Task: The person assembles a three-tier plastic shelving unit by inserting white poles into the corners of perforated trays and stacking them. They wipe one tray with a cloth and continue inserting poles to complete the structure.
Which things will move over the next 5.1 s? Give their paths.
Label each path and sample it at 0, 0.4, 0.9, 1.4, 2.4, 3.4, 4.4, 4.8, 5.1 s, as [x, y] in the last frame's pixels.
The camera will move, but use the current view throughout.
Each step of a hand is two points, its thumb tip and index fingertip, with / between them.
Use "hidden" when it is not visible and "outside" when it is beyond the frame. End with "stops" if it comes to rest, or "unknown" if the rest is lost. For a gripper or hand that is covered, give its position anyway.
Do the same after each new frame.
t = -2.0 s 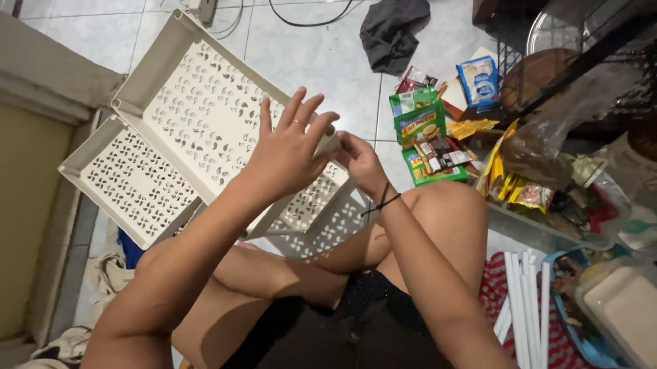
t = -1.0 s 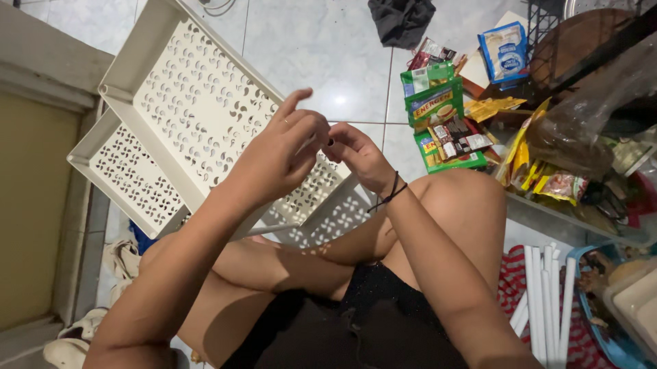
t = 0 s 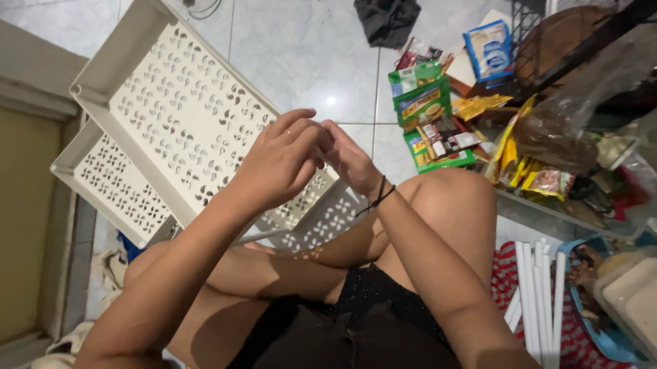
white perforated tray shelf unit: [190, 121] [190, 115] [199, 103] [199, 102] [289, 93] [240, 130] [258, 116] [276, 114] [284, 105]
left hand: [312, 158]/[318, 147] [308, 161]/[312, 127] [286, 207]/[287, 167] [294, 197]/[289, 168] [213, 200]/[172, 183] [231, 200]/[236, 189] [246, 205]/[266, 185] [197, 119]/[189, 102] [220, 104]/[224, 94]
right hand: [333, 148]/[314, 135] [345, 122]/[331, 121] [326, 89]/[327, 69] [246, 160]/[222, 127] [337, 57]/[342, 48] [216, 212]/[212, 204] [183, 224]/[175, 206] [184, 104]/[160, 96] [185, 94]/[180, 91]

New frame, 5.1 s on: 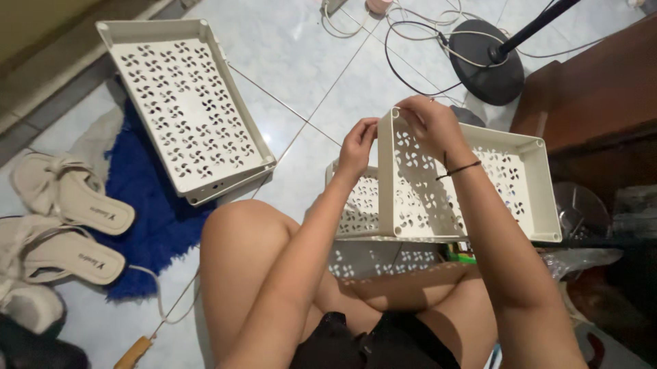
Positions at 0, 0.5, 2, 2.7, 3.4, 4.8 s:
white perforated tray shelf unit: [457, 179] [452, 177] [455, 192] [470, 183] [435, 161] [425, 135]
left hand: [374, 125]/[381, 122] [374, 128]/[381, 124] [371, 142]/[367, 125] [387, 199]/[380, 170] [307, 136]/[308, 123] [366, 179]/[374, 185]
right hand: [405, 113]/[401, 107] [403, 114]/[398, 110] [359, 88]/[357, 92] [340, 195]/[340, 171] [527, 188]/[524, 175] [505, 197]/[495, 196]

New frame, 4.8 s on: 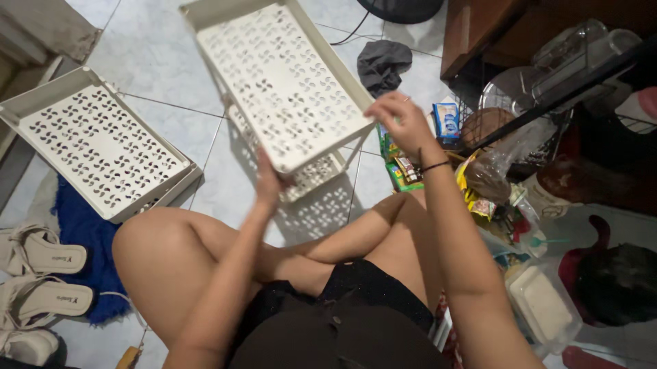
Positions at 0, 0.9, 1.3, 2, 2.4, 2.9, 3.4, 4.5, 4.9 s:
white perforated tray shelf unit: [282, 87] [296, 78] [298, 85] [276, 92] [273, 108] [261, 105] [308, 102] [271, 99] [271, 99]
left hand: [260, 152]/[286, 152] [318, 166]/[326, 160] [311, 171]/[322, 174] [172, 145]/[193, 144] [287, 177]/[274, 164] [353, 170]/[360, 161] [335, 177]/[327, 161] [466, 213]/[474, 205] [471, 276]/[473, 280]
right hand: [375, 109]/[368, 113] [271, 130]/[269, 107] [295, 118]/[287, 102] [368, 109]/[362, 102] [361, 111]/[354, 99] [325, 128]/[319, 115] [357, 119]/[349, 120] [497, 217]/[498, 205] [471, 297]/[483, 286]

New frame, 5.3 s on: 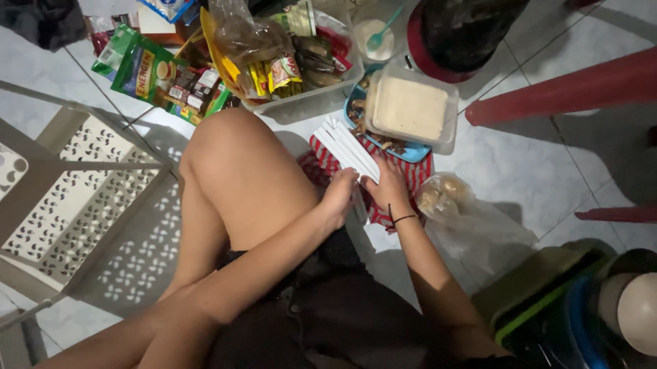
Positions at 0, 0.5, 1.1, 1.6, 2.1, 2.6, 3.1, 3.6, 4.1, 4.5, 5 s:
white perforated tray shelf unit: [51, 184] [51, 184] [51, 184] [51, 184] [51, 184] [51, 184] [51, 184] [70, 160] [34, 185] outside outside
white plastic pole: [349, 154] [357, 162] [361, 162] [358, 150] [123, 271] outside outside outside outside outside outside
left hand: [357, 173]/[358, 175] [358, 175]/[357, 170] [361, 177]/[360, 168] [343, 168]/[334, 146] [104, 284]/[134, 262] outside outside outside outside outside outside
right hand: [364, 179]/[374, 156] [375, 171]/[377, 159] [365, 165]/[368, 157] [360, 165]/[361, 156] [171, 271]/[136, 239] outside outside outside outside outside outside

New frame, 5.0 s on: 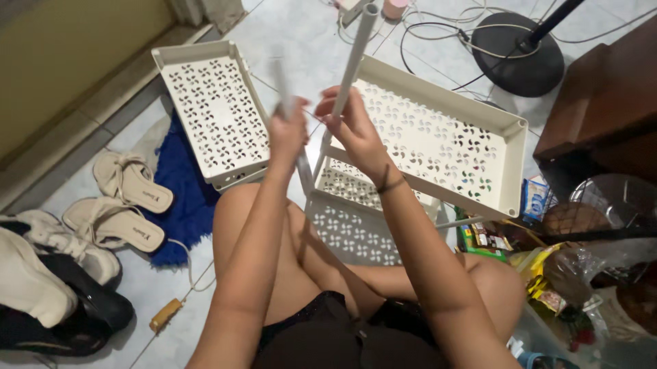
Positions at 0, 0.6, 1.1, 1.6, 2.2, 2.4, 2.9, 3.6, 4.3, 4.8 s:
white plastic pole: [349, 74] [335, 90] stops
white plastic pole: hidden [421, 184] outside [624, 197] [616, 208] [617, 201] [610, 200] [579, 208] stops
white plastic pole: hidden hidden hidden hidden hidden hidden hidden hidden [500, 50] outside
white plastic pole: [293, 123] [409, 203] [470, 220] [470, 220] [472, 227] [470, 220] [471, 221] [444, 233] [178, 109] [334, 22]
left hand: [301, 101]/[305, 103] [438, 198]/[452, 175] [459, 230]/[493, 201] [459, 226]/[495, 200] [463, 234]/[496, 209] [461, 229]/[484, 205] [463, 230]/[487, 204] [442, 250]/[456, 246] [212, 81]/[231, 89] [345, 28]/[351, 33]
right hand: [331, 114]/[326, 100] [425, 229]/[422, 219] [614, 194]/[579, 218] [567, 197]/[546, 218] [558, 208]/[540, 229] [561, 200]/[541, 222] [559, 197]/[544, 218] [530, 247]/[531, 225] outside/[545, 22] outside

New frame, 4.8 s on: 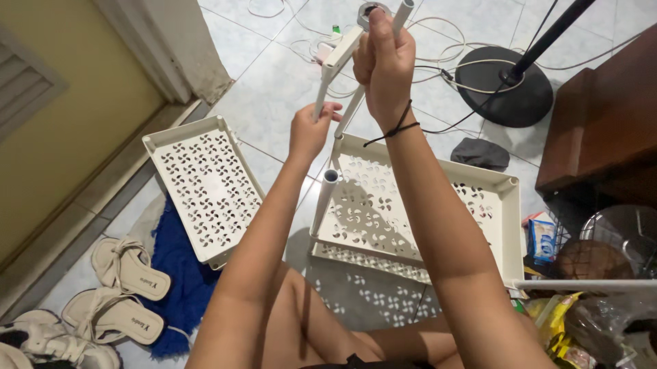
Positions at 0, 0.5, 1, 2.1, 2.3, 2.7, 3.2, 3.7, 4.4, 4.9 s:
white perforated tray shelf unit: [416, 215] [418, 207] [420, 209] [415, 217] [415, 220] [414, 222] [420, 222] [428, 216] [428, 216] [394, 203]
white plastic pole: [322, 203] [322, 203] [322, 203] [322, 203] [322, 203] [322, 203] [328, 197] [330, 186] [342, 184] [342, 184]
white plastic pole: [370, 72] [352, 73] [329, 86] [347, 86] [346, 82] [343, 92] [353, 92] stops
white plastic pole: [320, 100] [326, 105] [325, 124] [333, 115] [331, 112] hidden hidden hidden [645, 243] outside
left hand: [332, 105]/[338, 108] [335, 109]/[342, 118] [338, 112]/[343, 115] [338, 117]/[342, 128] [337, 122]/[342, 126] [336, 121]/[341, 129] [348, 137]/[339, 141] [330, 139]/[329, 130] [601, 268]/[587, 246] [524, 172]/[529, 164]
right hand: [382, 17]/[380, 52] [353, 22]/[360, 53] [316, 67]/[334, 90] [347, 36]/[355, 64] [345, 39]/[355, 69] [351, 40]/[345, 40] [346, 171]/[320, 190] [343, 158]/[319, 167] [613, 279]/[586, 247] outside

